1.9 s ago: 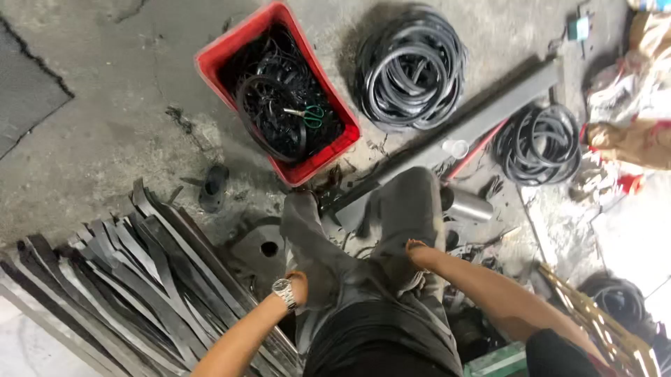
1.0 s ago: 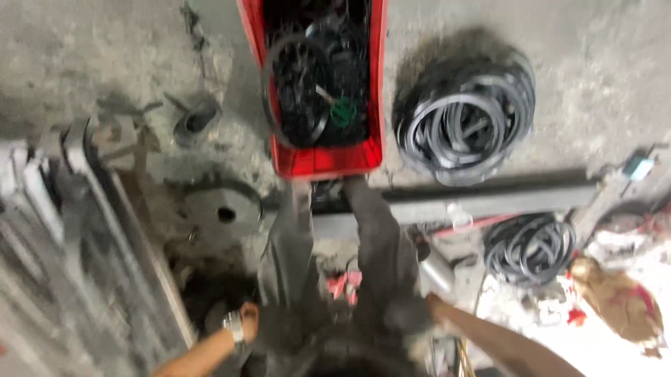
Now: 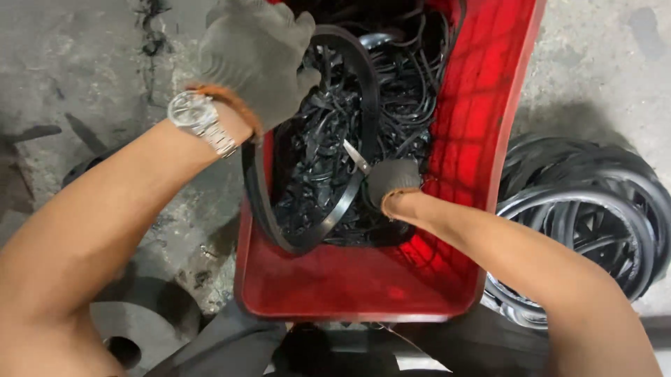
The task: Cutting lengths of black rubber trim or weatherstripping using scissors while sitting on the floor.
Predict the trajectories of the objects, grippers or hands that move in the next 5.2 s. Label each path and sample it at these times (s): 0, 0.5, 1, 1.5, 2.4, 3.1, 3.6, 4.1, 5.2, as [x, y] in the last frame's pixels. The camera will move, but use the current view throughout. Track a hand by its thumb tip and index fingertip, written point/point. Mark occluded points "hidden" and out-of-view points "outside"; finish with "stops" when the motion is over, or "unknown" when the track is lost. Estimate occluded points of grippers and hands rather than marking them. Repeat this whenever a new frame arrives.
green-handled scissors: [368, 171] [407, 179] [430, 125] [420, 123] [428, 137] [333, 204] [337, 232] [346, 251] [395, 201]
black rubber ring: [311, 138] [336, 106] [357, 80] [357, 75] [358, 66] [330, 79] [325, 116] [326, 171] [363, 192]
red plastic bin of rubber scraps: [372, 136] [372, 136] [372, 136] [372, 136] [372, 136] [357, 136] [343, 145] [330, 158] [335, 175]
left hand: [319, 74]/[305, 22] [307, 50]/[295, 36] [361, 38]/[339, 37] unknown
right hand: [379, 187]/[383, 186] [407, 203]/[428, 204] [427, 144]/[446, 155] [413, 146]/[434, 149] [406, 163]/[425, 164] [343, 218]/[353, 212] [347, 236]/[348, 229] [356, 257]/[350, 248] [376, 217]/[383, 205]

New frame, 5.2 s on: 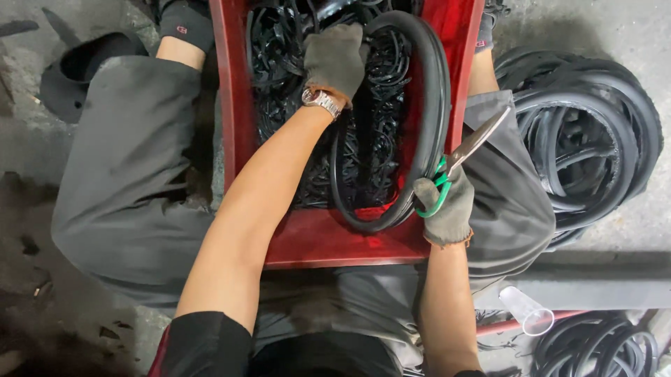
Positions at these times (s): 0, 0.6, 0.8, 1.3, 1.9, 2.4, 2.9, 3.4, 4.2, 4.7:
green-handled scissors: [452, 163] [445, 171] [445, 179] [398, 217] [417, 213] [380, 221] [367, 229] [363, 223] stops
black rubber ring: [390, 120] [389, 131] [391, 134] [372, 153] [367, 109] [347, 110] [344, 116] stops
left hand: [367, 48]/[354, 36] [308, 58]/[297, 59] [324, 109]/[307, 116] [365, 101]/[377, 100] [374, 112]/[382, 104] [353, 108]/[335, 84] [351, 112]/[324, 78] [345, 107]/[319, 76] [342, 106]/[318, 74] [346, 105]/[322, 79]
right hand: [416, 185]/[427, 161] [412, 188]/[424, 167] [411, 196]/[424, 173] [365, 239]/[371, 213] [386, 224]/[397, 199] [370, 237]/[384, 221] [365, 245]/[371, 228] [361, 240]/[366, 227] [355, 238]/[364, 218] [357, 236]/[363, 222]

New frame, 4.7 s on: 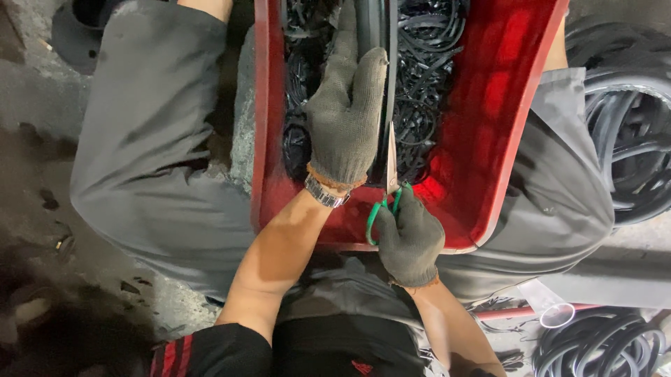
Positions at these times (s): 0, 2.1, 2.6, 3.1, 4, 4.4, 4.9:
green-handled scissors: [391, 188] hidden [659, 173] [419, 193] [401, 193] [404, 185] [404, 179]
black rubber ring: [374, 79] [387, 76] [390, 84] stops
left hand: [379, 59]/[352, 18] [397, 96]/[380, 51] [402, 98]/[383, 49] [392, 90]/[370, 44] [386, 74]/[365, 33] [389, 72]/[372, 36] [391, 72]/[372, 38]

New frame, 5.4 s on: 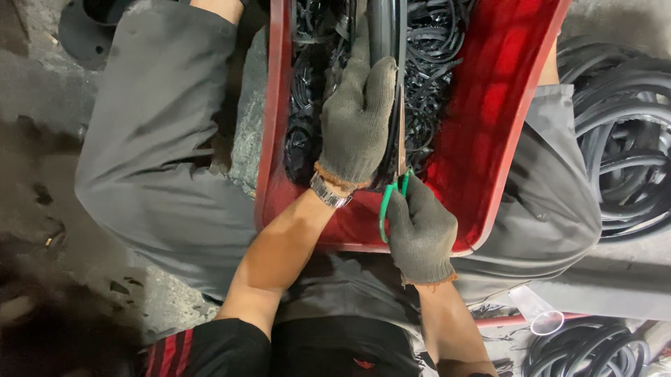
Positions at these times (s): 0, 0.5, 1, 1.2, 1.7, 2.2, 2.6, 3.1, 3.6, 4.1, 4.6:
green-handled scissors: [401, 171] [413, 154] [414, 147] [415, 143] [423, 135] [418, 127] [446, 97] [401, 170] [425, 195] [397, 195] [400, 190]
black rubber ring: [381, 80] [386, 78] [386, 78] [384, 78] [390, 82] [383, 79] [406, 82] [381, 104] [409, 83] [383, 82] [396, 82]
left hand: [388, 67]/[364, 24] [398, 73]/[367, 25] [396, 77]/[369, 32] [396, 77]/[366, 33] [400, 82]/[375, 35] [395, 85]/[370, 42] [420, 104]/[396, 56] [394, 84]/[396, 62] [411, 77]/[407, 46] [385, 56]/[373, 19] [396, 62]/[389, 29]
right hand: [396, 189]/[395, 183] [410, 175]/[409, 167] [409, 169]/[409, 158] [412, 166]/[416, 153] [421, 157]/[423, 145] [417, 150]/[420, 140] [442, 119]/[445, 110] [386, 195]/[392, 171] [418, 212]/[419, 194] [394, 212]/[405, 194] [391, 207]/[406, 188]

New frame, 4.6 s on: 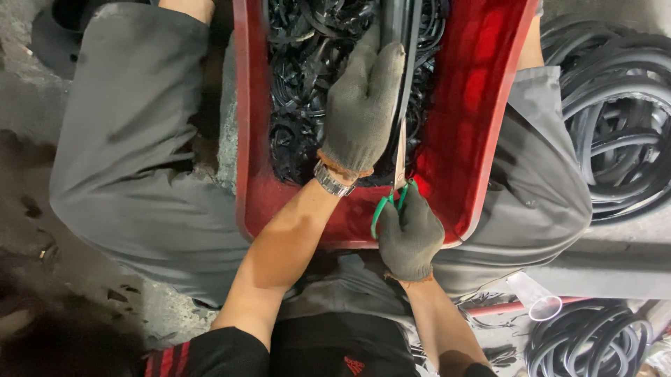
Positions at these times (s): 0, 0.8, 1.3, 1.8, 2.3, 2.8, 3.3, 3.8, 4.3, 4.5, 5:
green-handled scissors: [398, 184] [401, 174] [403, 168] [401, 166] [408, 158] [429, 141] [405, 180] [388, 188] [389, 183] [389, 178] [396, 168]
black rubber ring: [394, 73] [399, 76] [398, 75] [396, 76] [398, 80] [406, 88] [393, 91] [386, 91] [384, 90] [377, 90] [383, 91]
left hand: [394, 53]/[386, 19] [400, 60]/[385, 21] [400, 58]/[385, 20] [397, 58]/[383, 22] [400, 63]/[386, 27] [411, 94]/[408, 67] [388, 78]/[384, 50] [377, 72]/[360, 30] [377, 72]/[364, 31] [377, 69]/[362, 29] [384, 70]/[367, 28]
right hand: [390, 202]/[405, 182] [389, 194]/[409, 175] [393, 189]/[403, 174] [395, 187]/[408, 164] [401, 180]/[407, 164] [429, 160]/[426, 148] [402, 199]/[404, 185] [382, 208]/[396, 187] [382, 201]/[390, 188] [382, 196]/[391, 189] [389, 186]/[395, 177]

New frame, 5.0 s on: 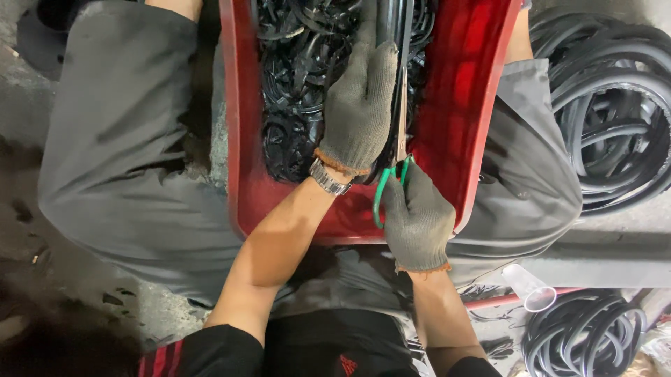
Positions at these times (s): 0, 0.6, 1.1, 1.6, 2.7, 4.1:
green-handled scissors: [399, 157] [419, 137] [419, 148] [399, 183] [391, 175] [406, 155]
black rubber ring: [388, 75] [403, 79] [394, 95] [382, 87] [381, 86] [392, 87]
left hand: [389, 52]/[372, 7] [406, 69]/[388, 23] [385, 59]/[394, 72] [386, 57]/[367, 13] [384, 52]/[366, 11] [396, 69]/[373, 19]
right hand: [392, 176]/[398, 166] [411, 157]/[417, 149] [421, 168]/[417, 156] [396, 201]/[397, 187] [385, 194]/[388, 188] [401, 174]/[399, 166]

